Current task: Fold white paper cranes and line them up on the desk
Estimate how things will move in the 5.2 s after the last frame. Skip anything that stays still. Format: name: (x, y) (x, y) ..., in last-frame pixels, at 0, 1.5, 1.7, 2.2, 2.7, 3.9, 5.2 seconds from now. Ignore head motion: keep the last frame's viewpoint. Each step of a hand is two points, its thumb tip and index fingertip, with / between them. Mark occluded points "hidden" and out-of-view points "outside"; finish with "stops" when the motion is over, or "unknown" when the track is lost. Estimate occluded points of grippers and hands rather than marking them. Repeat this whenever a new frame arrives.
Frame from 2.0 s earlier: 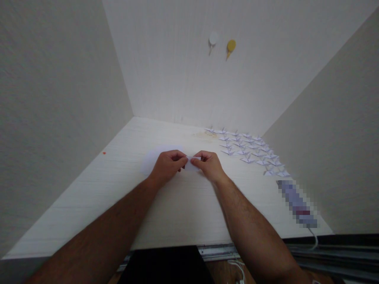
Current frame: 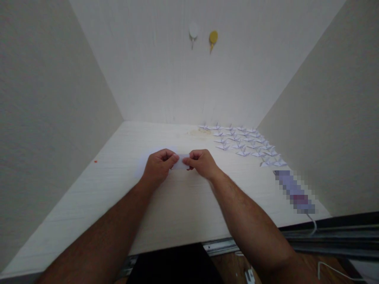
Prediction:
left hand: (179, 157)/(176, 161) (175, 152)/(173, 157) (179, 154)/(178, 156) (173, 151)/(176, 150) (177, 155)/(173, 148) (181, 159)/(179, 154) (180, 160)/(177, 158)
right hand: (182, 160)/(189, 165) (183, 157)/(186, 159) (186, 154)/(187, 155) (188, 157)/(184, 152) (186, 158)/(184, 147) (188, 161)/(188, 161) (189, 159)/(188, 157)

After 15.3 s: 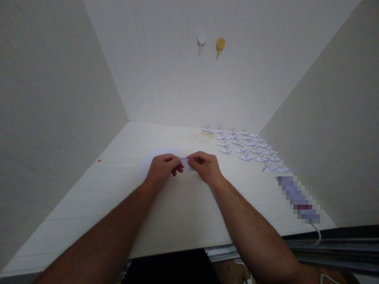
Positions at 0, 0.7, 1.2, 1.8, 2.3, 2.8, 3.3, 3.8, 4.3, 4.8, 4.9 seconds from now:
right hand: (188, 161)/(187, 160) (191, 163)/(186, 163) (191, 164)/(185, 164) (190, 162)/(188, 160) (194, 165)/(189, 164) (189, 163)/(192, 160) (189, 162)/(191, 166) stops

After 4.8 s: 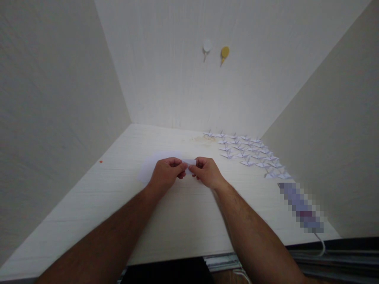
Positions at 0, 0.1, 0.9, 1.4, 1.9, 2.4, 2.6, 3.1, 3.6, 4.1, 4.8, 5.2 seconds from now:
left hand: (189, 164)/(185, 168) (189, 164)/(184, 168) (186, 164)/(181, 170) (189, 166)/(183, 169) (189, 165)/(183, 167) (184, 158)/(180, 170) (188, 161)/(183, 170) (186, 162)/(181, 167) (186, 161)/(180, 167) (185, 160)/(182, 164) (184, 159)/(185, 157) (186, 163)/(182, 160)
right hand: (189, 167)/(194, 171) (189, 167)/(195, 171) (187, 167)/(191, 173) (187, 167)/(191, 172) (186, 168)/(190, 173) (187, 171)/(189, 173) (189, 168)/(192, 172) (187, 169)/(191, 175) (186, 169)/(189, 175) (185, 169)/(191, 175) (191, 166)/(187, 162) (189, 169)/(187, 165)

